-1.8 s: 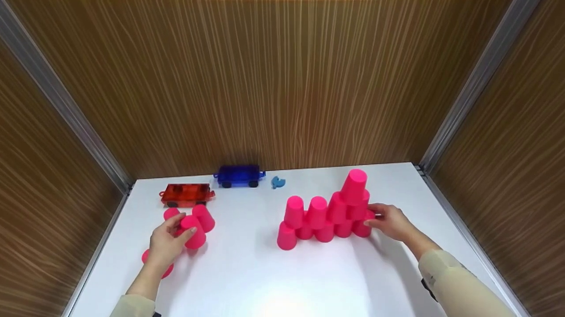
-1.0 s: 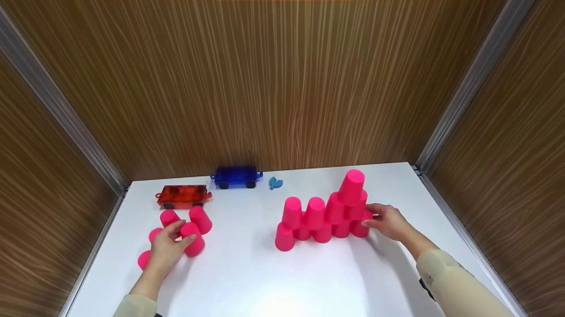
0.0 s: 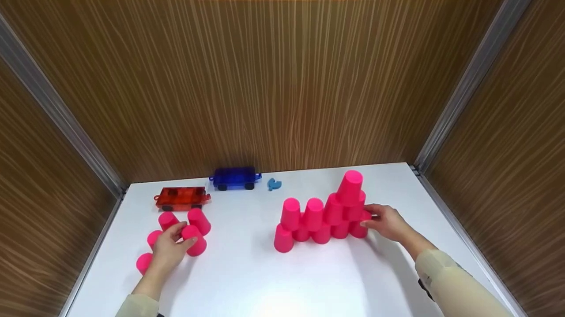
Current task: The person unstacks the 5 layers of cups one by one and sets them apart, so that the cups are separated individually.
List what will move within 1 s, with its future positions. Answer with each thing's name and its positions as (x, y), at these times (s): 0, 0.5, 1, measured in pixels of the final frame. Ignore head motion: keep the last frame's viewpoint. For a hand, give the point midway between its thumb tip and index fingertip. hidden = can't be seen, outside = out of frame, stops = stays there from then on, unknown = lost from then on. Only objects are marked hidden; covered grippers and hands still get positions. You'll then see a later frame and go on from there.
left hand: (196, 226) (198, 202) (285, 167)

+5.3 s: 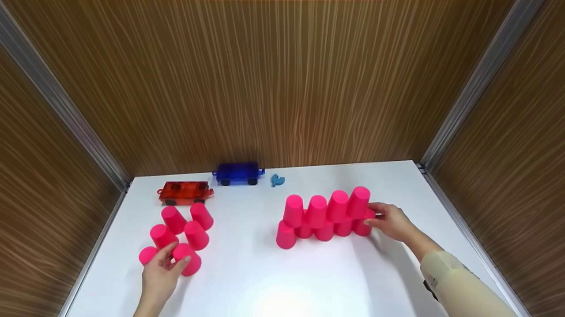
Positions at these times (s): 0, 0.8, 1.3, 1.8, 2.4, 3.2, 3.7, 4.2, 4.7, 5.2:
pink plastic cup: (294, 211) (294, 211) (294, 211) (294, 211) (294, 211) (294, 211) (284, 205) (239, 204) (226, 204) (225, 209)
left hand: (188, 246) (188, 244) (187, 244) (182, 238) (223, 200) (299, 198) (289, 195) (243, 193) (232, 193) (231, 198)

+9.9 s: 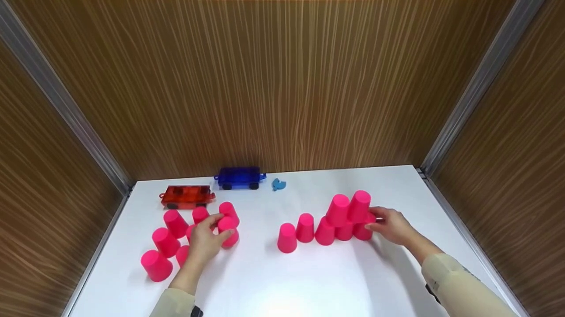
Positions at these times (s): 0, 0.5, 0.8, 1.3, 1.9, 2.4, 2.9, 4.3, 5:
pink plastic cup: (338, 210) (338, 210) (338, 210) (338, 210) (338, 210) (338, 210) (338, 210) (249, 229) (224, 258)
left hand: (233, 219) (232, 221) (232, 222) (231, 222) (230, 217) (294, 191) (346, 194) (252, 217) (224, 246)

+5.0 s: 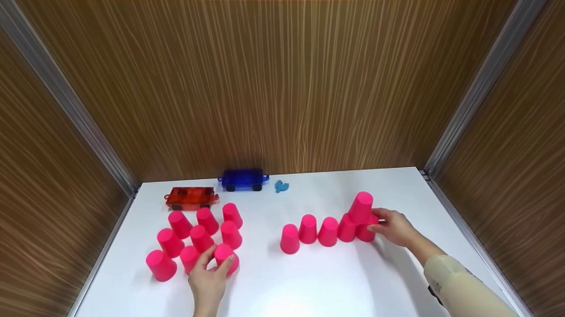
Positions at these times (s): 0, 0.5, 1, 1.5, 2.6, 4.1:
pink plastic cup: (361, 208) (361, 208) (361, 208) (361, 208) (361, 208) (315, 192)
left hand: (228, 246) (229, 248) (227, 248) (227, 247) (300, 197) (324, 181)

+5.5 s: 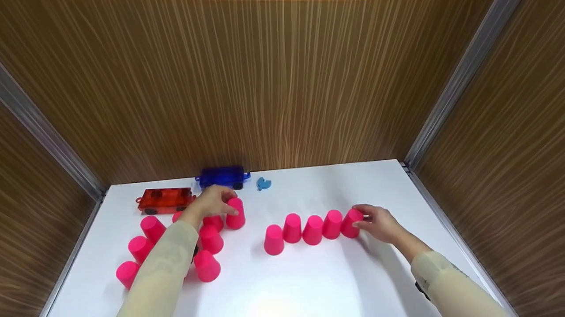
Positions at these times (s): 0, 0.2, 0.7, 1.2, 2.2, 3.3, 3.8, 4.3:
pink plastic cup: (274, 240) (274, 240) (274, 240) (274, 240) (276, 241) (241, 237) stops
left hand: (243, 202) (243, 204) (243, 199) (267, 196) (280, 232) (247, 231) stops

